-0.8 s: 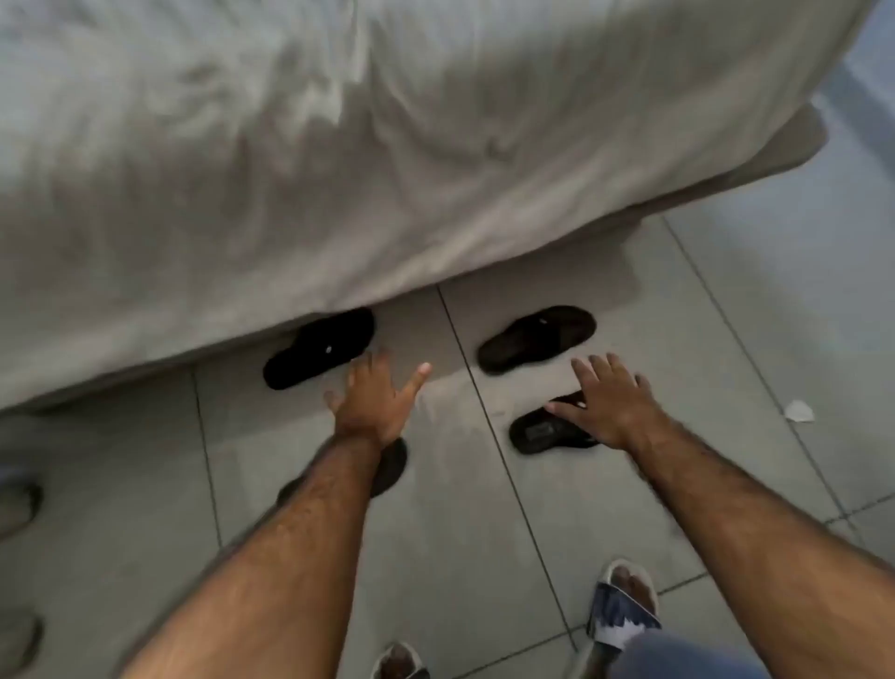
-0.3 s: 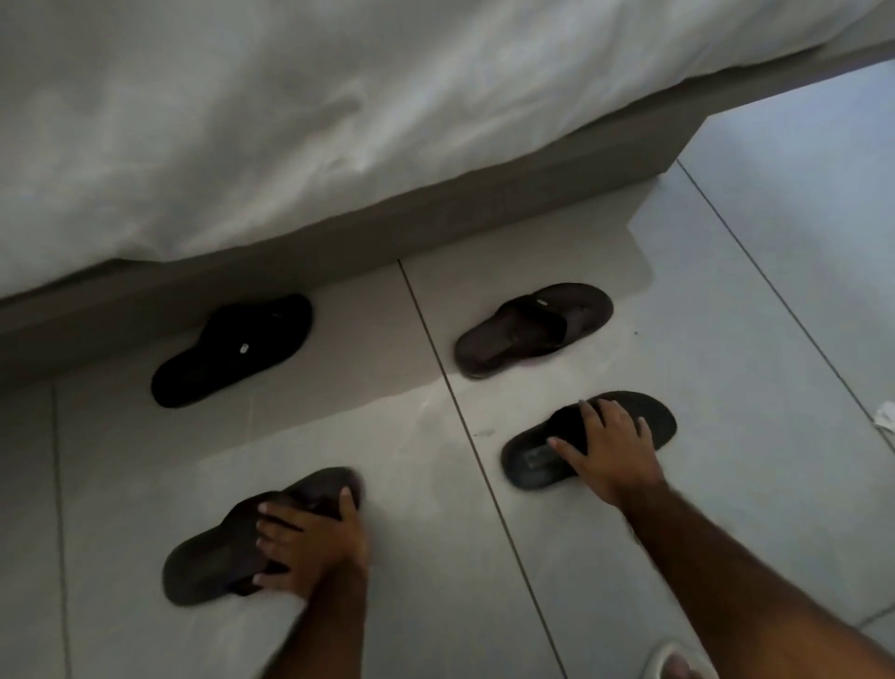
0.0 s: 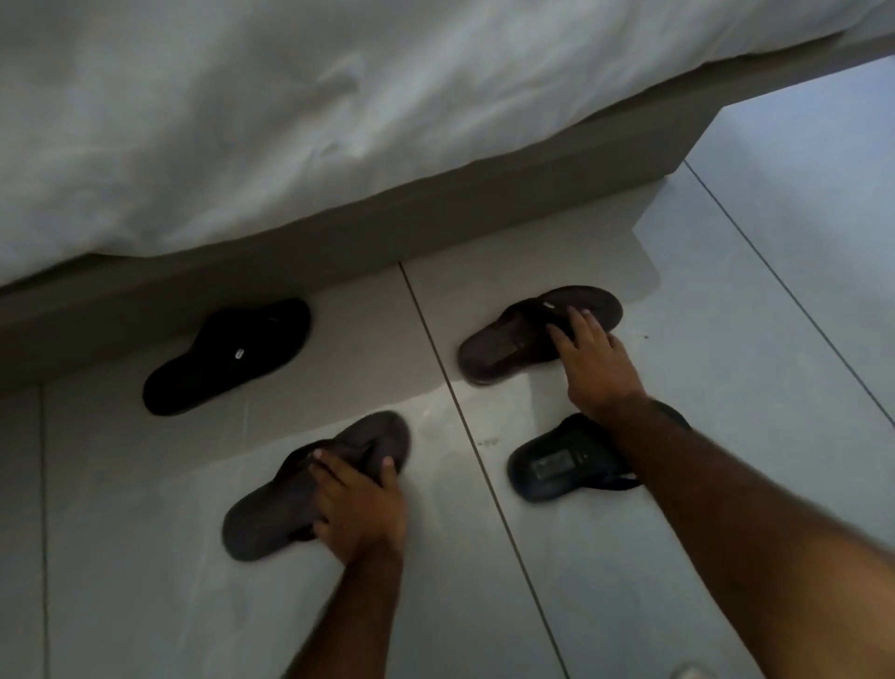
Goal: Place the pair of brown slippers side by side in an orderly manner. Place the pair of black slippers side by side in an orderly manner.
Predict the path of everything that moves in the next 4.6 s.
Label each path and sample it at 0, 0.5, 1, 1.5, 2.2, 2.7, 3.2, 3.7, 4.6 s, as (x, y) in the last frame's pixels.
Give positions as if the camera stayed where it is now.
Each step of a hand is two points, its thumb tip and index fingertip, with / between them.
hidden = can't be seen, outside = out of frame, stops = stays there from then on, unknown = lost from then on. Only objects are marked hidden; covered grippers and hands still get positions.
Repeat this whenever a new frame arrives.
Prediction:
brown slipper: (316, 484) (408, 400) (513, 344) (519, 333) (530, 303) (533, 312) stops
brown slipper: (538, 333) (536, 298) (546, 287) (557, 290) (574, 273) (577, 278) (581, 289) stops
black slipper: (227, 354) (227, 354) (227, 354) (227, 354) (227, 354) (227, 354) (227, 354) (224, 355) (327, 400)
black slipper: (594, 452) (594, 452) (594, 452) (594, 452) (594, 452) (594, 452) (594, 452) (546, 465) (392, 369)
left hand: (388, 461)/(317, 455) (466, 411)/(419, 378) (544, 377)/(525, 323) (554, 382)/(505, 320) (551, 348)/(519, 280) (556, 357)/(526, 288) (498, 343)/(453, 292) (293, 356)/(223, 351) (354, 416)/(340, 412)
right hand: (566, 362)/(558, 323) (562, 320)/(565, 307) (558, 324)/(559, 303) (568, 337)/(567, 306) (576, 326)/(584, 286) (570, 328)/(584, 289) (607, 446)/(602, 392) (572, 511)/(558, 427) (383, 406)/(397, 376)

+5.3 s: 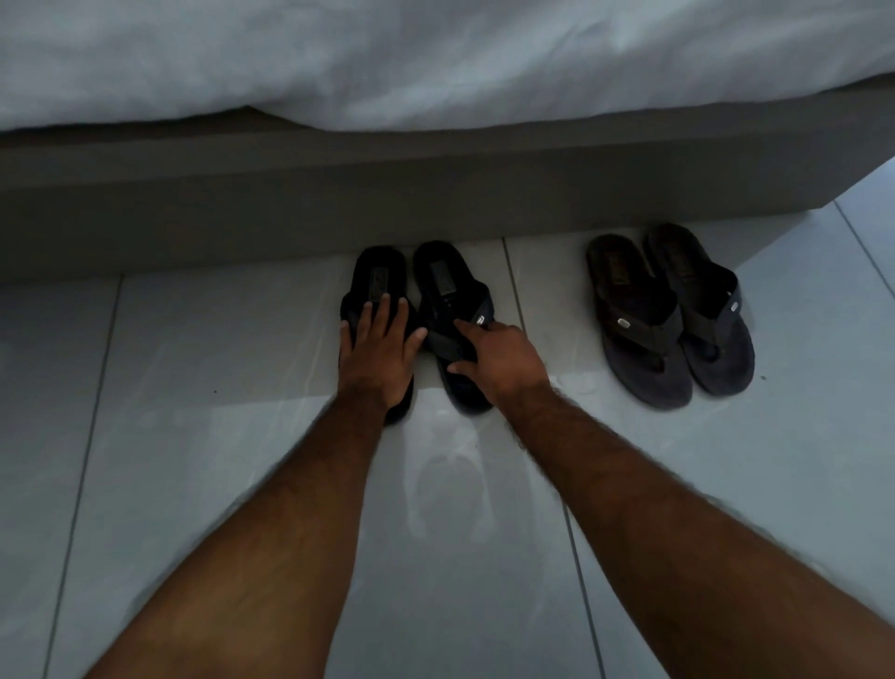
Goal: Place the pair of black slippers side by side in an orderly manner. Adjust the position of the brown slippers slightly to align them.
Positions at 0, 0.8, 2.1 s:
brown slipper: (638, 321) (638, 321) (640, 341)
black slipper: (379, 333) (378, 357) (389, 360)
black slipper: (456, 325) (458, 348) (464, 351)
left hand: (416, 330)/(400, 300) (419, 353)/(398, 321) (666, 403)/(653, 329)
right hand: (450, 365)/(462, 318) (447, 398)/(459, 333) (697, 359)/(712, 332)

